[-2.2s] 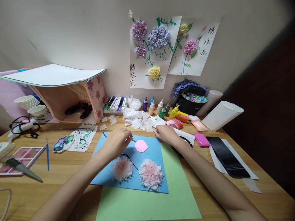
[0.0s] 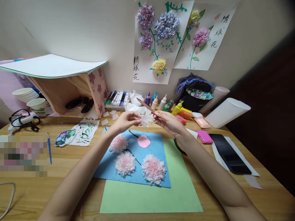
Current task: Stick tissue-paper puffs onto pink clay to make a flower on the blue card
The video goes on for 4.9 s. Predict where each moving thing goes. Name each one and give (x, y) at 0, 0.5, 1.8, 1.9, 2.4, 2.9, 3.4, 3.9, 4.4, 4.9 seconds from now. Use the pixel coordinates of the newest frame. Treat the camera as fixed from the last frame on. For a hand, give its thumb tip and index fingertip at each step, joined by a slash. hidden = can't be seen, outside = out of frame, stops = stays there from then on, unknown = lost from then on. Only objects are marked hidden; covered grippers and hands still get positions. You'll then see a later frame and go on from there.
wooden craft stick: (147, 106) (144, 115) (160, 116) (159, 118) (149, 128) (149, 129) (148, 128) (148, 129) (149, 128) (147, 126)
small white tissue square: (144, 120) (145, 122) (145, 138) (144, 138) (143, 137) stops
left hand: (141, 121)/(140, 119) (143, 123)/(142, 121) (142, 135)/(141, 137) (141, 135)/(141, 137) (140, 134)/(140, 135) stops
right hand: (154, 113)/(153, 114) (150, 116)/(149, 118) (165, 111)/(167, 111) (163, 114)/(164, 115) (151, 125)/(152, 126) (149, 127)/(148, 130) (147, 123)/(148, 126) (146, 126)/(151, 129) (146, 130)/(150, 130) (143, 129)/(143, 133)

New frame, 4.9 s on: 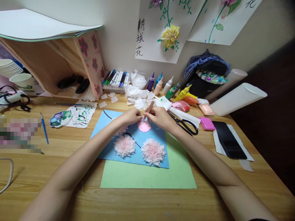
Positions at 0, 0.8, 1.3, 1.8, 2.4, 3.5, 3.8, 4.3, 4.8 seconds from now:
wooden craft stick: (149, 110) (152, 114) (150, 114) (153, 110) (152, 112) (153, 106) (157, 108) (162, 111) (161, 114)
small white tissue square: hidden hidden hidden hidden hidden (141, 105) (142, 107) (149, 111) (148, 119)
left hand: (142, 117)/(140, 121) (142, 119)/(142, 120) (142, 118)/(141, 120) (142, 120)/(142, 120) (141, 116)/(141, 120) (138, 108)/(140, 112) (140, 109)/(142, 114) (149, 113)/(148, 114) (146, 117)/(146, 118)
right hand: (144, 113)/(144, 117) (151, 113)/(150, 118) (147, 114)/(147, 119) (149, 108)/(148, 115) (148, 110)/(147, 117) (156, 111)/(153, 112) (159, 112)/(157, 114) (155, 113)/(157, 111) (161, 105)/(159, 116)

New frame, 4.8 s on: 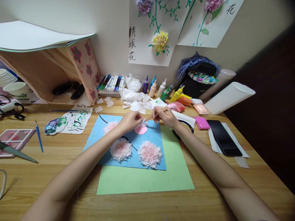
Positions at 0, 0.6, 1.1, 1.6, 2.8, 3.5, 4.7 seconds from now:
blue card with pink flowers: (129, 141) (129, 141) (125, 141) stops
wooden craft stick: (155, 117) (152, 117) (147, 119) (148, 119) (148, 113) (163, 124) (154, 127)
small white tissue square: (143, 122) (139, 122) (137, 122) (137, 122) (137, 123) hidden hidden
left hand: (142, 120)/(141, 121) (136, 116)/(138, 118) (132, 118)/(137, 118) (132, 119)/(137, 119) (133, 119)/(137, 118) (141, 126)/(140, 129) (131, 118)/(134, 119)
right hand: (154, 107)/(154, 119) (150, 112)/(151, 122) (143, 116)/(148, 126) (146, 114)/(148, 125) (146, 114)/(145, 116) (165, 115)/(157, 126) (155, 120)/(152, 132)

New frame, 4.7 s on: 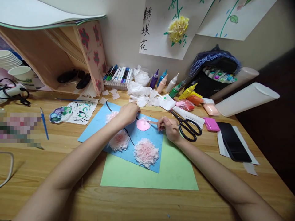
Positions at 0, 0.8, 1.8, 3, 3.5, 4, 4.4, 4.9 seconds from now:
wooden craft stick: (161, 124) (165, 127) (163, 127) (150, 112) (160, 117) (164, 117) (170, 115) (165, 117)
left hand: (137, 113)/(140, 114) (149, 116)/(148, 117) (148, 119)/(147, 119) (138, 116)/(137, 112) (138, 115)/(137, 112) (149, 118)/(145, 120) (149, 116)/(144, 120) (144, 119)/(142, 121)
right hand: (164, 117)/(159, 129) (172, 120)/(163, 132) (165, 120)/(158, 130) (142, 103)/(149, 116) (161, 108)/(159, 122) (164, 107)/(162, 122) (170, 102)/(166, 119) (167, 104)/(163, 120)

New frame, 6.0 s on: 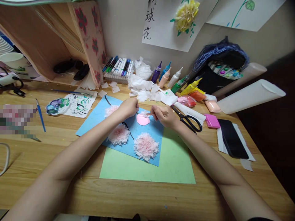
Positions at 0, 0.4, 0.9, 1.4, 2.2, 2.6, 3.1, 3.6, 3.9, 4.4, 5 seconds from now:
wooden craft stick: (155, 114) (161, 110) (157, 111) (159, 107) (180, 96) (180, 100) (182, 100) (180, 100) (179, 102) (152, 110) (154, 109)
small white tissue square: hidden hidden hidden hidden hidden hidden hidden hidden (132, 100) (136, 105) (133, 110)
left hand: (137, 109)/(137, 109) (136, 110)/(137, 109) (136, 110)/(137, 109) (136, 109)/(138, 110) (149, 99)/(149, 104) (151, 100)/(151, 103) (126, 93)/(127, 92) unknown
right hand: (152, 106)/(156, 119) (159, 99)/(161, 115) (153, 101)/(156, 116) (157, 93)/(158, 109) (183, 80)/(177, 100) (186, 84)/(174, 104) (187, 84)/(174, 104) (182, 86)/(171, 106) (181, 87)/(170, 107) (150, 103)/(151, 116) (151, 101)/(152, 113)

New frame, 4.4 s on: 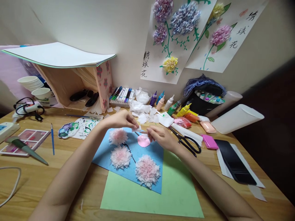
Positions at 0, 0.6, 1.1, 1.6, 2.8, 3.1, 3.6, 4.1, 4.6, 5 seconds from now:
blue card with pink flowers: (129, 153) (129, 153) (129, 153) (137, 160) (130, 170) stops
wooden craft stick: (151, 133) (153, 133) (167, 160) (178, 148) (156, 133) (156, 133) (155, 133) (154, 132) (154, 139) (157, 137)
small white tissue square: (138, 129) (135, 133) (121, 122) (124, 126) (134, 143) (134, 143) (135, 143) (140, 137) (143, 139) (138, 143)
left hand: (136, 129)/(139, 128) (135, 131)/(140, 131) (121, 119)/(125, 119) (125, 123)/(130, 122) (136, 140)/(138, 135) (136, 139)/(137, 136) (134, 145)/(131, 144) (136, 140)/(136, 138) (143, 140)/(141, 140) (136, 144)/(134, 145)
right hand: (149, 128)/(151, 139) (150, 125)/(152, 135) (161, 165)/(156, 154) (173, 152)/(165, 150) (155, 127)/(150, 137) (155, 128)/(150, 137) (154, 129)/(150, 137) (149, 131)/(148, 134) (144, 141)/(149, 140) (158, 127)/(150, 138)

